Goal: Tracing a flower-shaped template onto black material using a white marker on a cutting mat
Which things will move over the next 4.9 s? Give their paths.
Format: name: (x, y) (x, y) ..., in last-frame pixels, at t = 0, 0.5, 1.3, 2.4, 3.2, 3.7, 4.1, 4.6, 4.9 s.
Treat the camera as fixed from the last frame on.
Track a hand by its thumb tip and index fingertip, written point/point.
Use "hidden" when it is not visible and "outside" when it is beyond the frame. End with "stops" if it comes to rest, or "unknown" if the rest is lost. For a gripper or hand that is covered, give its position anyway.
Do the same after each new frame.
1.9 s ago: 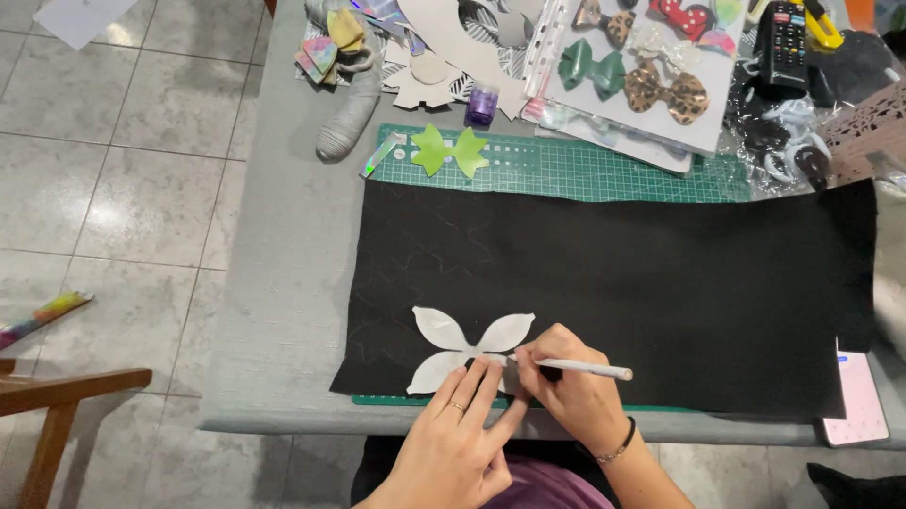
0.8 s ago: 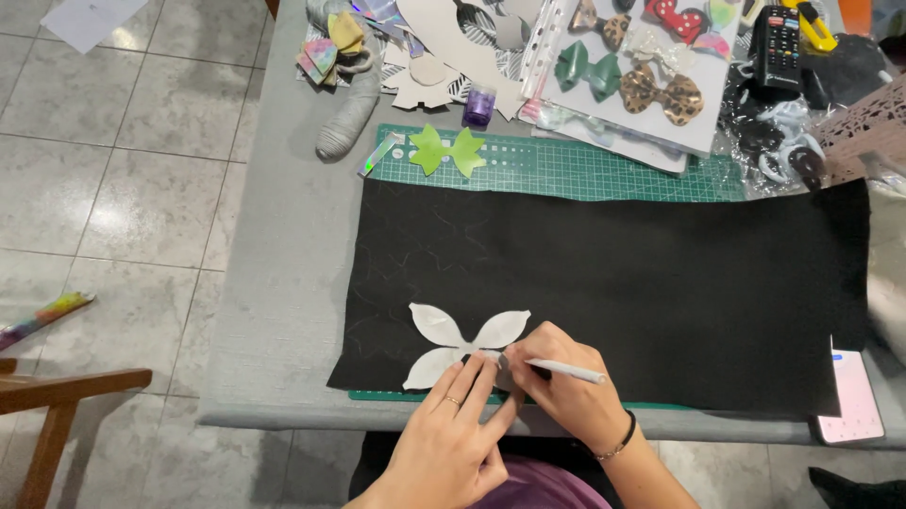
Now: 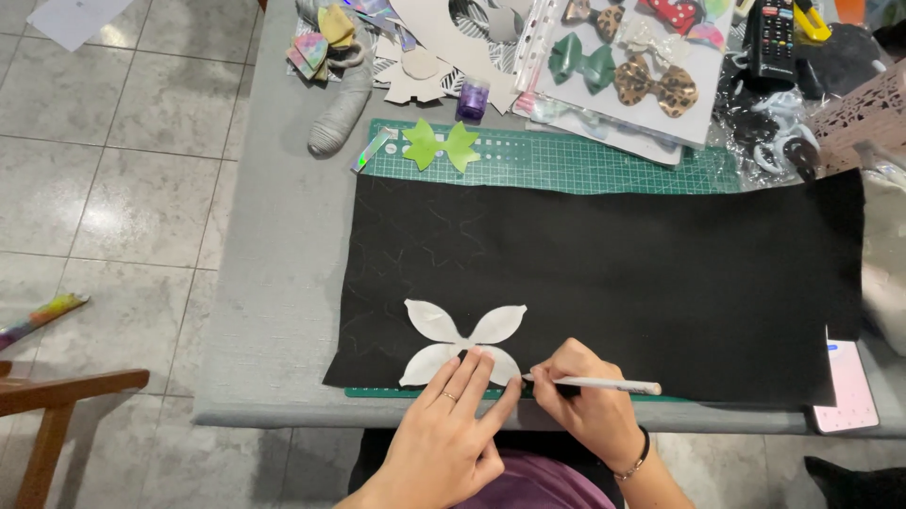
white marking pencil: (590, 383) (595, 384) (565, 421) (533, 332) (538, 370) (532, 364) (549, 369) (552, 377) (539, 376)
left hand: (487, 436)/(520, 381) (488, 423)/(514, 379) (468, 352)/(482, 360) (453, 362)/(479, 351) (452, 363)/(487, 350) (453, 363)/(482, 351) (452, 362)/(485, 351) (452, 356)/(485, 355) (451, 352)/(484, 351)
right hand: (535, 371)/(550, 385) (539, 373)/(562, 392) (542, 379)/(518, 377) (482, 344)/(503, 341) (482, 352)/(498, 369) (477, 350)/(493, 365) (498, 360)/(516, 378) (503, 370)/(515, 371) (492, 364)/(501, 365)

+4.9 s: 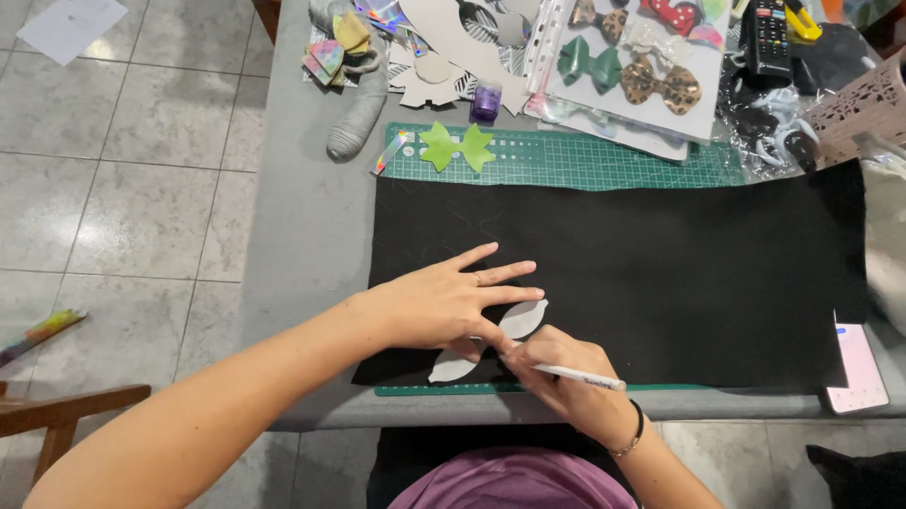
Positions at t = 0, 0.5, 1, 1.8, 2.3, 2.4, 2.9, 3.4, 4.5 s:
white marking pencil: (563, 372) (605, 419) (646, 425) (597, 393) (591, 399) (603, 401) (621, 387) (620, 391) (585, 402)
left hand: (473, 353)/(506, 351) (489, 345)/(506, 355) (536, 375)/(544, 378) (526, 370)/(532, 372) (524, 369)/(529, 373) (526, 369)/(531, 375) (530, 372)/(538, 378) (529, 374)/(539, 376) (524, 368)/(530, 372)
right hand: (515, 362)/(525, 364) (579, 380)/(552, 377) (609, 381)/(577, 370) (530, 379)/(549, 394) (528, 388)/(534, 390) (537, 386)/(551, 395) (554, 379)/(574, 392) (553, 382)/(572, 392) (523, 386)/(538, 389)

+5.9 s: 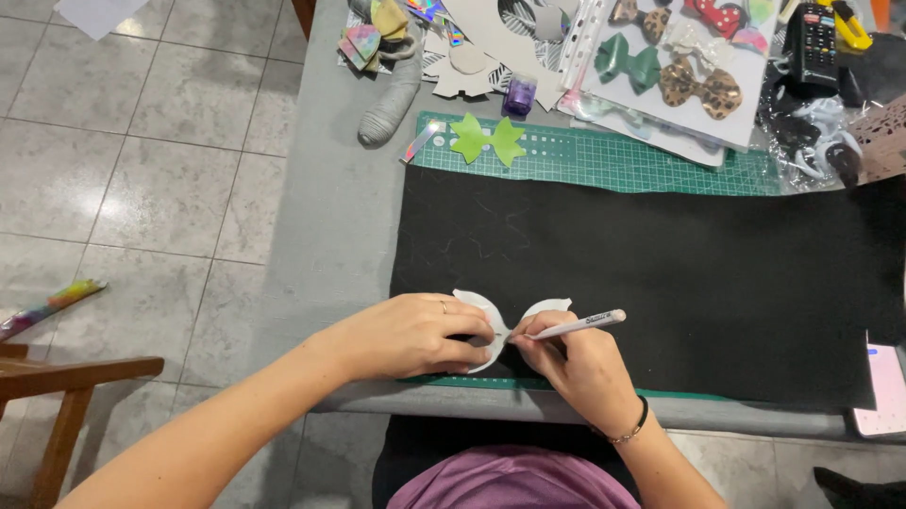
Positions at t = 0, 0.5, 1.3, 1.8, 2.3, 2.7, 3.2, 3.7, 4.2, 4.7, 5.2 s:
white marking pencil: (568, 328) (541, 341) (520, 365) (519, 391) (521, 382) (512, 386) (542, 341) (541, 354) (554, 313) (640, 283) (568, 292)
left hand: (477, 366)/(481, 357) (476, 368)/(482, 360) (473, 368)/(481, 359) (470, 367)/(476, 363) (469, 369)/(474, 362) (467, 364)/(469, 361) (472, 368)/(484, 364) (473, 366)/(487, 363) (474, 368)/(488, 357) (482, 361)/(491, 352) (533, 420)/(501, 367)
right hand: (520, 342)/(527, 341) (506, 358)/(507, 350) (484, 374)/(486, 371) (475, 386)/(472, 385) (474, 383)/(475, 381) (465, 385)/(467, 386) (501, 364)/(504, 358) (499, 373)/(503, 365) (515, 340)/(520, 330) (560, 300)/(580, 295) (524, 321)/(535, 307)

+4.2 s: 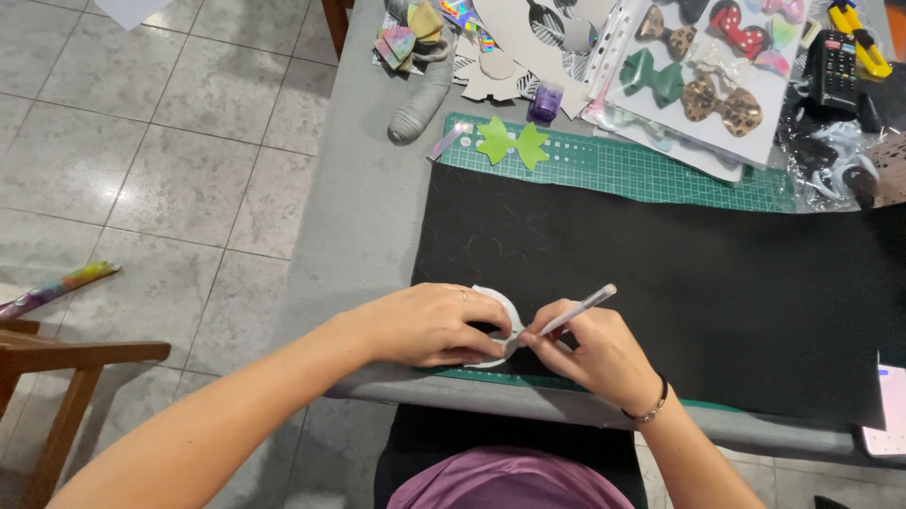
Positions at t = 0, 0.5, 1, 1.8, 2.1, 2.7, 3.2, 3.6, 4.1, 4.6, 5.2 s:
white marking pencil: (569, 314) (657, 286) (584, 293) (587, 321) (580, 335) (558, 345) (550, 329) (526, 350) (515, 355) stops
left hand: (488, 363)/(501, 353) (496, 355)/(505, 347) (543, 417)/(515, 363) (534, 417)/(511, 358) (524, 417)/(509, 360) (524, 422)/(513, 359) (526, 424)/(511, 358) (528, 430)/(515, 375) (531, 432)/(520, 378) (530, 436)/(518, 382) (532, 437)/(518, 392)
right hand: (528, 338)/(534, 328) (577, 300)/(596, 296) (540, 319)/(551, 306) (535, 336)/(551, 325) (528, 343)/(538, 337) (507, 347)/(518, 344) (502, 341)/(517, 335) (482, 358)/(493, 350) (472, 368)/(487, 362) (472, 373)/(489, 364) (473, 377)/(487, 367)

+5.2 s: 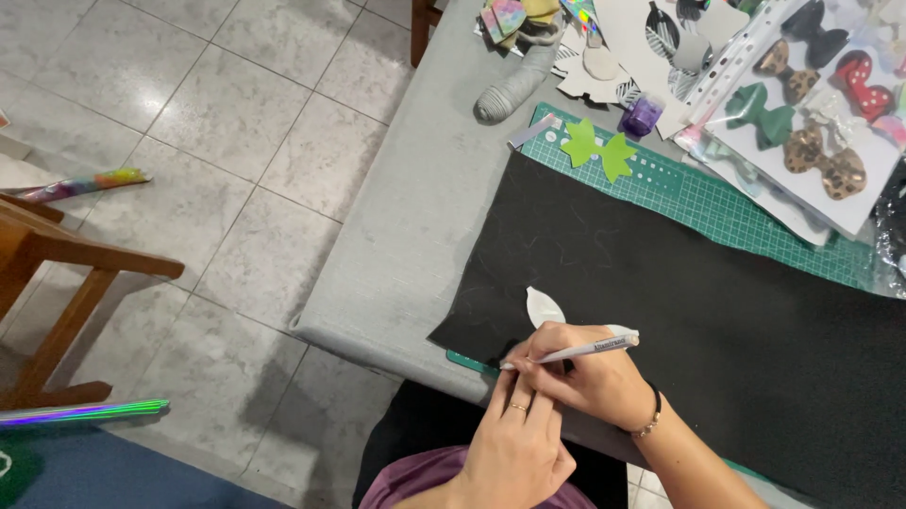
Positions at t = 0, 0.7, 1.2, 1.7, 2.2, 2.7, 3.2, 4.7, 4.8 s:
white marking pencil: (572, 352) (711, 343) (677, 369) (701, 344) (644, 331) (608, 352) (610, 348) (595, 320) (593, 314)
left hand: (555, 441)/(550, 393) (556, 431)/(558, 361) (571, 407)/(585, 349) (567, 403)/(585, 336) (561, 398)/(573, 346) (555, 399)/(571, 344) (554, 395)/(571, 346) (576, 417)/(569, 345) (577, 417)/(569, 343)
right hand: (519, 367)/(535, 361) (635, 313)/(623, 307) (634, 334)/(624, 323) (644, 321)/(646, 306) (584, 344)/(598, 335) (559, 344)/(561, 336) (563, 344)/(567, 337) (551, 326)/(554, 320) (548, 318)/(550, 313)

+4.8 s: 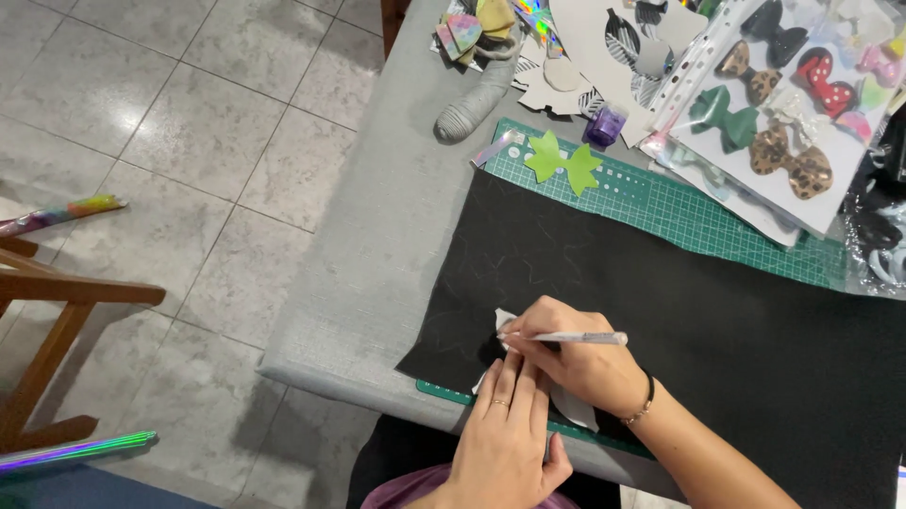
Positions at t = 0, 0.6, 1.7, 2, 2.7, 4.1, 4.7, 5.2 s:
white marking pencil: (563, 336) (572, 324) (573, 319) (574, 318) (739, 287) (762, 478) (743, 471) (753, 479)
white four-petal flower template: (537, 368) (537, 368) (537, 368) (537, 368) (551, 358) (629, 390) (663, 377) (669, 383)
left hand: (555, 439)/(543, 365) (545, 413)/(527, 348) (541, 420)/(529, 355) (541, 416)/(528, 348) (550, 388)/(546, 324) (628, 396)/(632, 383) (648, 364)/(649, 340) (636, 351)/(644, 327)
right hand: (519, 342)/(520, 337) (518, 333)/(531, 332) (518, 318)/(530, 313) (515, 312)/(521, 314) (664, 263)/(693, 266) (748, 432)/(713, 356) (708, 415)/(719, 402) (717, 425)/(721, 407)

